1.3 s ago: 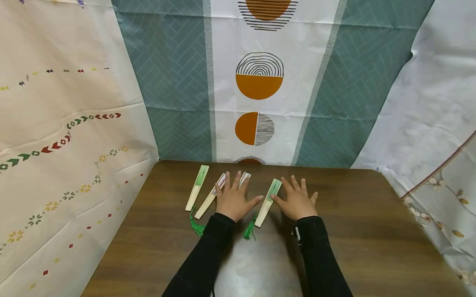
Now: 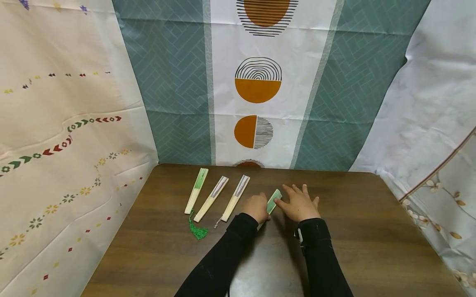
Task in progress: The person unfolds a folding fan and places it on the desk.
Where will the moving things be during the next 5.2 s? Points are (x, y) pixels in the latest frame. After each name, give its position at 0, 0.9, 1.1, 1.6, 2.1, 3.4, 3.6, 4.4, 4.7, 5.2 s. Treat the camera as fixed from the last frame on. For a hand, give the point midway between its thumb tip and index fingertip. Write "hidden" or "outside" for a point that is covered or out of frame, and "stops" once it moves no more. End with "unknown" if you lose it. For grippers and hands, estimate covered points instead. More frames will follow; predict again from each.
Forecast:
green folding fan: (270, 207) (270, 193) (269, 193) (268, 194) (270, 192) (272, 182) (272, 182) (274, 178) stops
left hand: (266, 212) (269, 191) (268, 192) (268, 193) (267, 193) (263, 184) (262, 183) (261, 180) (259, 179) (258, 177)
right hand: (277, 192) (272, 182) (270, 184) (270, 185) (271, 186) (281, 182) (281, 181) (286, 180) stops

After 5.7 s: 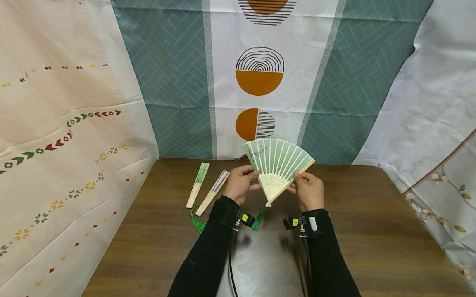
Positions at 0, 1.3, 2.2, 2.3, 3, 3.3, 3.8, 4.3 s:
green folding fan: (276, 167) (275, 159) (273, 151) (273, 151) (273, 146) (273, 145) (273, 148) (296, 162)
left hand: (258, 171) (250, 167) (244, 163) (243, 163) (240, 164) (240, 163) (241, 164) (264, 170)
right hand: (292, 174) (297, 171) (300, 170) (301, 170) (305, 170) (305, 169) (306, 170) (329, 184)

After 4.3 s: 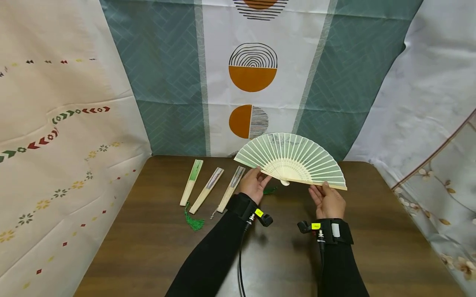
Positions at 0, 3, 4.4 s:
green folding fan: (289, 159) (350, 186) (351, 188)
left hand: (258, 167) (291, 166) (232, 189)
right hand: (321, 181) (356, 193) (246, 197)

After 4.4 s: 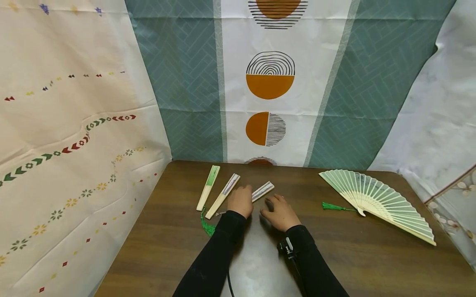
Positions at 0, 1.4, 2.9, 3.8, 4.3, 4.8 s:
white floral folding fan: (253, 197) (268, 200) (270, 194) (272, 185) (273, 182) (274, 178)
left hand: (248, 196) (266, 198) (262, 194) (258, 189) (257, 186) (254, 183)
right hand: (262, 204) (269, 189) (275, 189) (282, 186) (286, 184) (291, 184)

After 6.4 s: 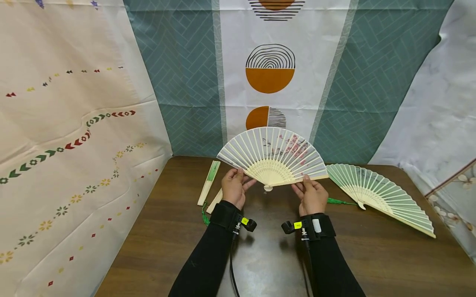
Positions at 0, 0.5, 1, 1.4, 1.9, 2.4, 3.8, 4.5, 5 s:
white floral folding fan: (272, 157) (271, 154) (267, 152) (269, 155) (298, 183) (314, 203) (326, 211) stops
left hand: (241, 170) (239, 169) (236, 169) (235, 168) (262, 184) (273, 197) (281, 198) (278, 199) (270, 189)
right hand: (301, 177) (303, 178) (302, 176) (301, 178) (330, 210) (346, 228) (357, 240) (360, 247) (345, 232)

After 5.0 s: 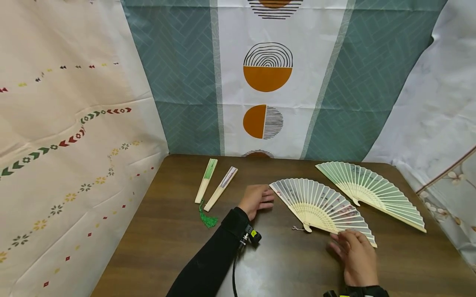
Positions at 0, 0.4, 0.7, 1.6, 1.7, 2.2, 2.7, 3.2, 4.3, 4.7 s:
white and purple folding fan: (221, 188) (221, 188) (220, 187) (223, 192) (223, 192) (227, 194) (233, 191) (243, 192) (254, 192) (254, 190)
left hand: (267, 187) (235, 170) (230, 176) (229, 189) (230, 189) (231, 190) (236, 186) (246, 184) (255, 186) (253, 184)
right hand: (340, 229) (279, 197) (254, 190) (244, 196) (244, 196) (245, 197) (247, 193) (252, 182) (257, 184) (259, 184)

